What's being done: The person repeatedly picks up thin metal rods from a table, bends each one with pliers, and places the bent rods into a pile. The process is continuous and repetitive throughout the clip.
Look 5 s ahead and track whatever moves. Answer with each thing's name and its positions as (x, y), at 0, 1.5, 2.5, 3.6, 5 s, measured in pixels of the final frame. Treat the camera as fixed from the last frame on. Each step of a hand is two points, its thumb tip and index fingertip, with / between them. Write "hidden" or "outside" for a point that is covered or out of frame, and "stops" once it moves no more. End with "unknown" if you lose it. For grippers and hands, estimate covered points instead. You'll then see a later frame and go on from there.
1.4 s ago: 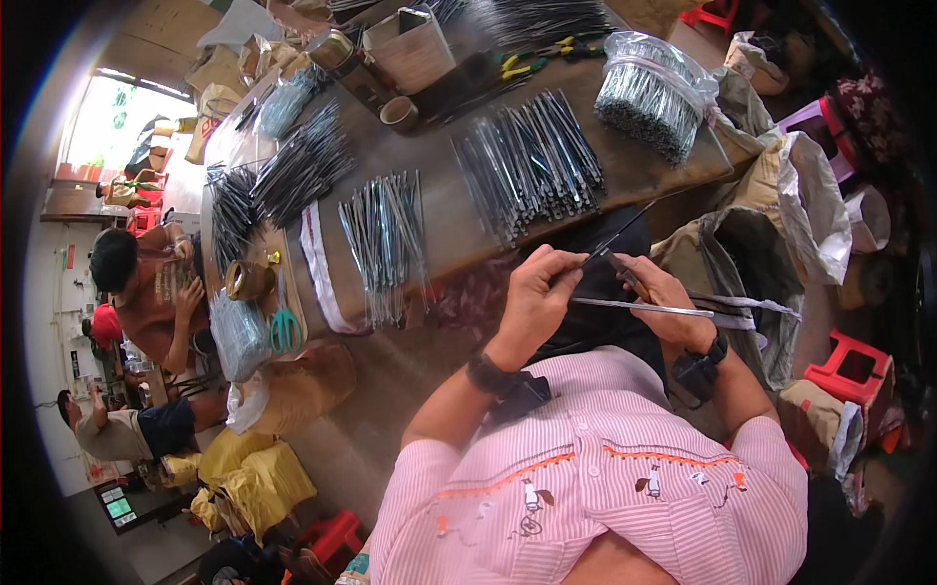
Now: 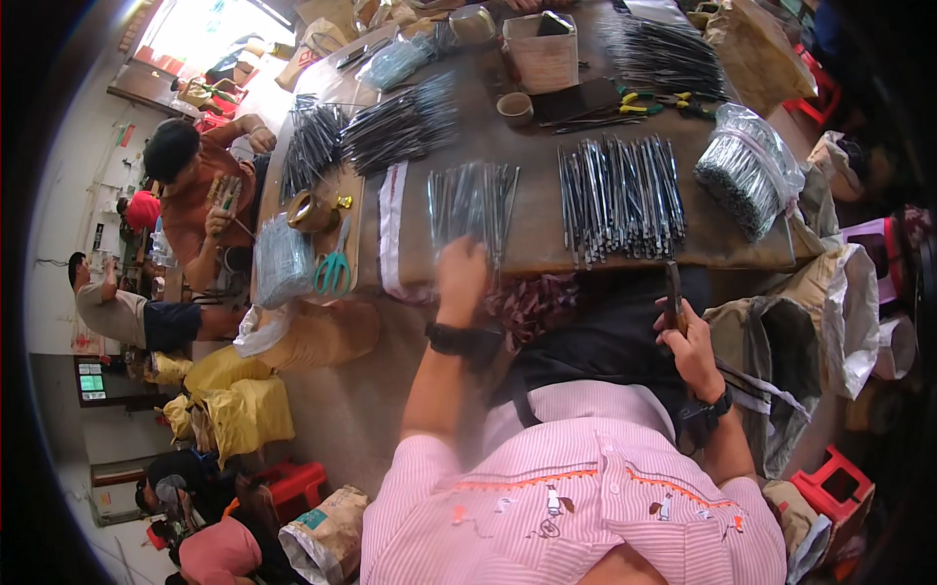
pliers with brown handles: (674, 295) (782, 233) (774, 240) (711, 286) (700, 283)
flat metal rib: hidden (564, 196) (567, 212) (628, 257) (648, 307)
thin metal rod: hidden hidden (780, 217) (680, 283) (676, 288)
left hand: (480, 245)/(469, 234) (558, 230)/(557, 224) (557, 261)/(559, 246) (639, 301)/(637, 288) (647, 306)/(643, 305)
right hand: (670, 333)/(661, 307) (759, 226)/(766, 232) (781, 220)/(774, 218) (684, 280)/(687, 278) (672, 289)/(675, 275)

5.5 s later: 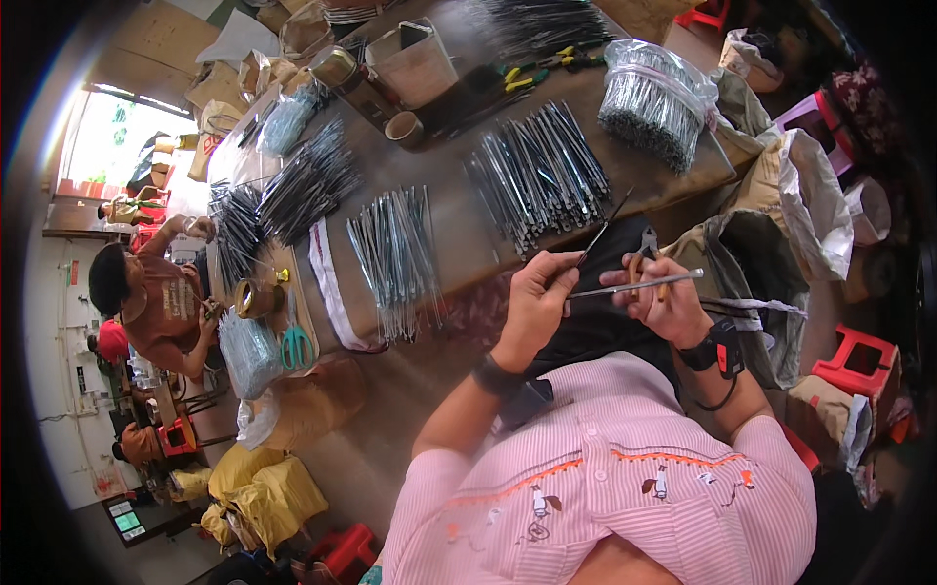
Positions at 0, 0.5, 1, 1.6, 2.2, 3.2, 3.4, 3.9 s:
pliers with brown handles: (646, 259) (630, 277) (620, 271) (604, 251) (619, 259) (716, 145) (717, 144) (700, 159)
flat metal rib: (632, 285) (647, 301) (649, 278) (426, 217) hidden hidden hidden hidden
thin metal rod: (605, 227) (617, 230) (608, 231) (426, 228) hidden hidden hidden hidden
flat metal rib: hidden hidden hidden (479, 211) (479, 211) (477, 213) (484, 210) (498, 218)
left hand: (577, 271)/(583, 259) (580, 274)/(589, 257) (583, 277)/(583, 262) (427, 273)/(421, 266) (493, 252)/(469, 245) (481, 283)/(480, 269) (491, 286)/(491, 272) (514, 287)/(515, 271)
right hand: (651, 268)/(627, 267) (642, 303)/(622, 264) (640, 292)/(632, 278) (613, 280)/(600, 259) (629, 296)/(609, 281) (690, 149)/(697, 149) (690, 155)/(696, 156) (706, 144)/(701, 147)

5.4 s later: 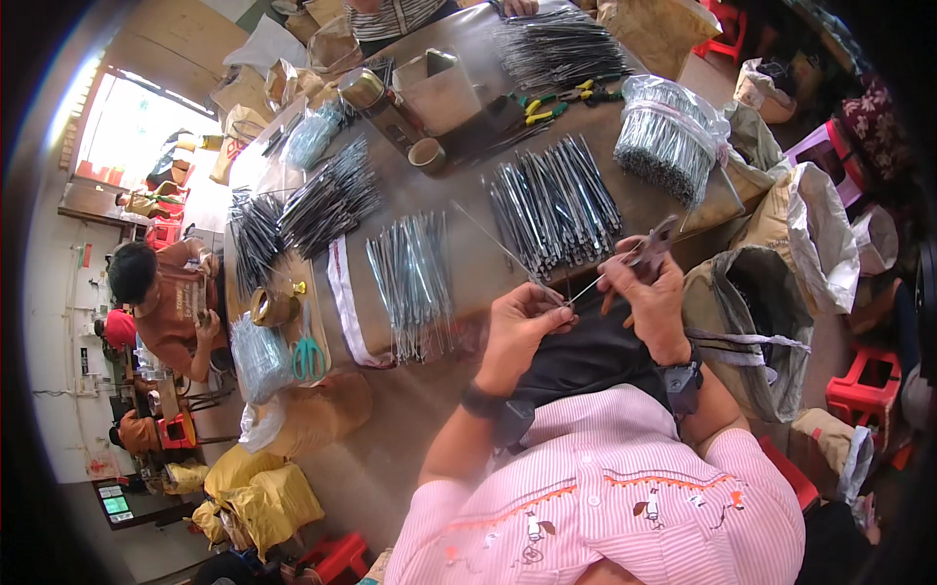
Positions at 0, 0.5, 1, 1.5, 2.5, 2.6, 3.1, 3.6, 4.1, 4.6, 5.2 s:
pliers with brown handles: (649, 253) (639, 265) (634, 267) (661, 299) (626, 299) (628, 298) (659, 287) (700, 263) (696, 221) (699, 248) (646, 272)
flat metal rib: (505, 250) (565, 269) (537, 333) (636, 330) (623, 303) (604, 285) (443, 254) hidden hidden hidden hidden
thin metal rod: (608, 272) (608, 291) (607, 292) (615, 270) (589, 272) (577, 270) hidden hidden hidden hidden hidden
flat metal rib: hidden hidden hidden hidden hidden hidden (496, 224) (487, 222) (497, 223) (509, 248) (567, 275)
thin metal rod: hidden hidden hidden hidden hidden hidden hidden hidden (691, 195) (688, 233) (615, 285)
left hand: (569, 310)/(564, 299) (591, 340)/(595, 321) (587, 298)/(587, 308) (585, 307)/(591, 293) (554, 297)/(559, 284) (535, 292)/(539, 278) (454, 283)/(444, 273) (496, 256)/(490, 253) (496, 257)/(494, 254) (510, 288)/(506, 279) (587, 311)/(580, 300)
right hand: (612, 265)/(617, 251) (617, 276)/(615, 268) (605, 289)/(607, 281) (658, 326)/(638, 306) (641, 328)/(628, 291) (641, 326)/(629, 288) (653, 317)/(637, 281) (702, 272)/(687, 263) (690, 204)/(687, 207) (690, 232)/(688, 234) (614, 284)/(619, 277)

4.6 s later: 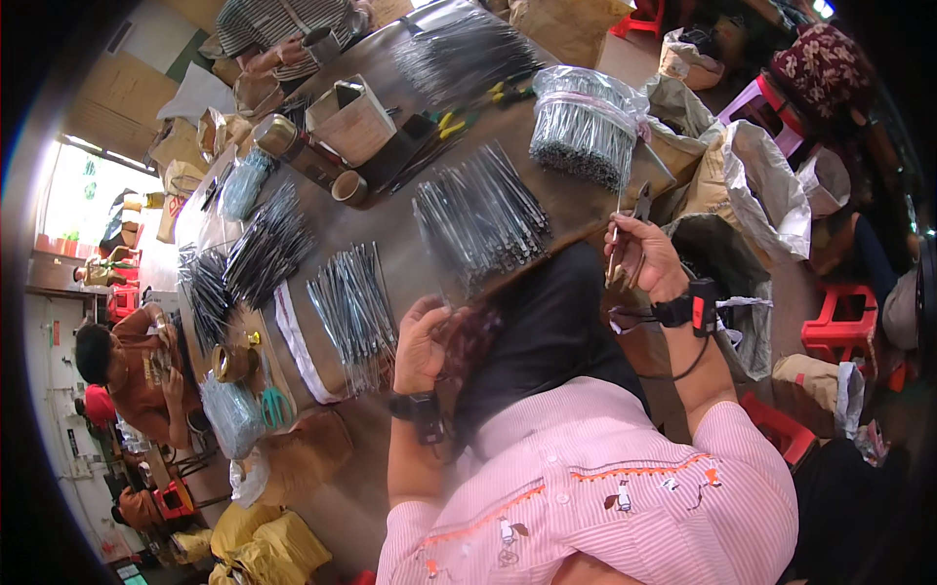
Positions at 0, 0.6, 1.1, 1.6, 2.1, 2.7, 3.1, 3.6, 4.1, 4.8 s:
pliers with brown handles: (631, 230) (574, 267) (585, 253) (559, 274) (585, 283) (575, 312) (571, 312) (570, 303) (560, 286) (601, 282)
flat metal rib: (436, 268) (492, 285) (465, 295) (505, 266) (537, 285) (595, 339) (581, 327) (542, 276) (350, 299) hidden
thin metal rod: (616, 216) (545, 285) (538, 279) (534, 310) (543, 272) (560, 268) (553, 278) (534, 276) hidden hidden
left hand: (446, 306)/(441, 298) (521, 317)/(513, 306) (510, 330)/(504, 312) (525, 327)/(528, 317) (524, 315)/(525, 304) (527, 315)/(529, 302) (528, 316)/(533, 304) (519, 323)/(508, 304) (364, 325)/(357, 325) (444, 274)/(440, 270)
right hand: (618, 215)/(616, 218) (543, 284)/(548, 276) (548, 261)/(545, 250) (539, 285)/(537, 281) (578, 269)/(560, 281) (593, 342)/(564, 299) (587, 334)/(567, 314) (579, 323)/(562, 301) (574, 319)/(551, 292) (607, 307)/(589, 293)

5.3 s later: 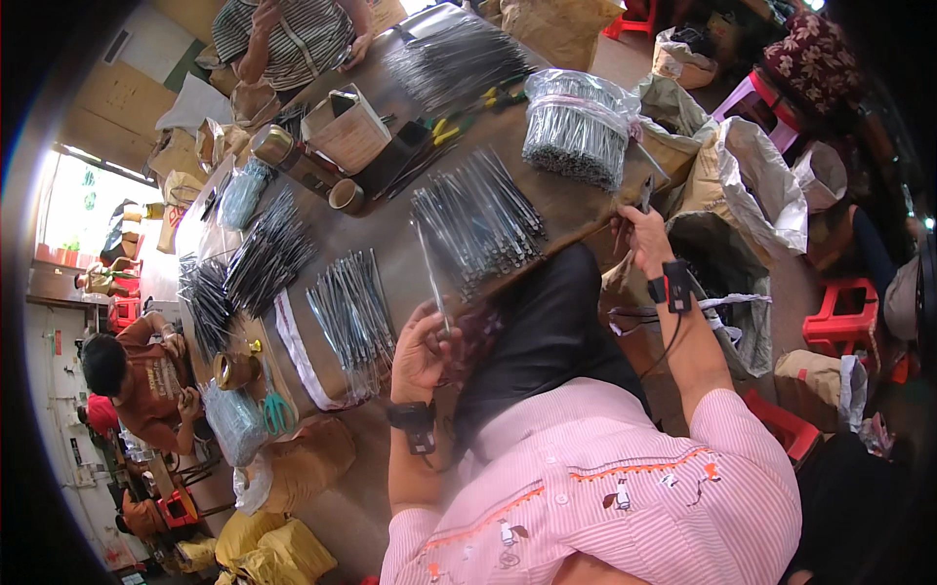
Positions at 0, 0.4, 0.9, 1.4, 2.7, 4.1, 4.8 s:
pliers with brown handles: (638, 214) (646, 219) (638, 212) (588, 248) (589, 276) (575, 278) (596, 302)
flat metal rib: (432, 278) (423, 288) (450, 281) (500, 271) (475, 292) (546, 299) (589, 333)
thin metal rod: hidden (629, 195) (626, 208) (553, 281) (555, 292) (549, 313) (556, 282)
left hand: (437, 314)/(442, 297) (433, 329)/(435, 310) (460, 325)/(463, 305) (515, 326)/(516, 312) (514, 328)/(509, 318) (534, 337)/(537, 326) (533, 326)/(537, 309)
right hand: (622, 207)/(620, 204) (636, 205)/(632, 206) (629, 194)/(620, 193) (563, 259)/(566, 247) (551, 289)/(556, 285) (551, 295)/(550, 286) (603, 344)/(572, 315)

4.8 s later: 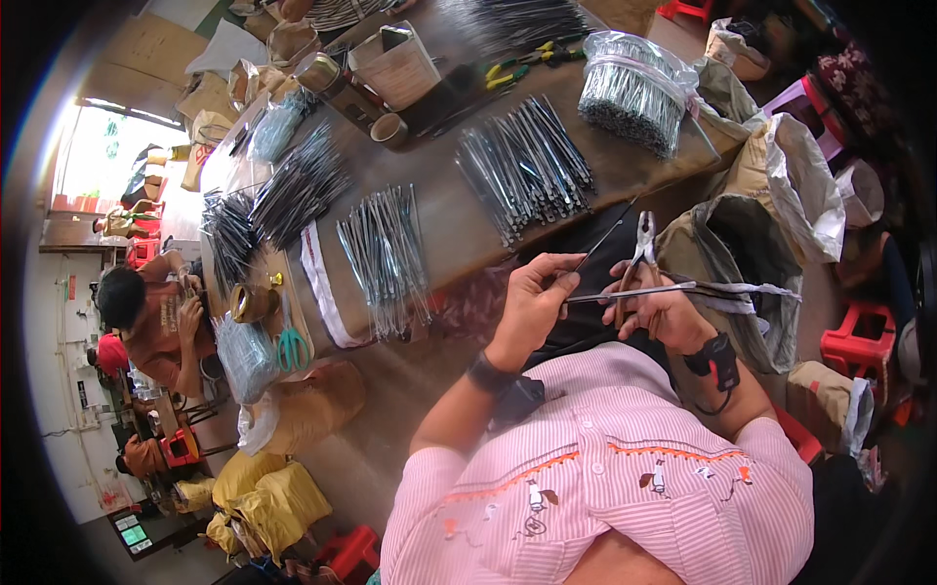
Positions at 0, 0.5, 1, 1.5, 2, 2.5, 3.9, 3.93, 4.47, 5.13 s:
pliers with brown handles: (641, 263) (620, 275) (612, 269) (588, 258) (606, 253) (646, 242) (693, 164) (692, 167) (648, 212) (622, 232)
flat metal rib: (632, 292) (637, 292) (584, 243) (398, 226) hidden hidden hidden hidden hidden hidden
flat metal rib: hidden hidden hidden hidden hidden (457, 204) (488, 213) (492, 211) (538, 225) (513, 230)
thin metal rod: hidden hidden hidden hidden hidden hidden (690, 146) (686, 149) (620, 220) (613, 224)
left hand: (576, 277)/(582, 260) (574, 275)/(581, 258) (564, 285)/(550, 252) (412, 271)/(401, 266) (475, 236)/(456, 232) (474, 234)/(472, 234) (491, 266)/(489, 252) (496, 266)/(495, 252) (564, 276)/(559, 262) (556, 272)/(551, 260)
right hand: (644, 307)/(614, 273) (637, 296)/(623, 276) (623, 288)/(617, 274) (600, 286)/(586, 268) (615, 285)/(594, 268) (645, 268)/(631, 256) (690, 140)/(684, 141) (687, 138)/(681, 139) (625, 214)/(626, 204) (589, 237)/(592, 235)

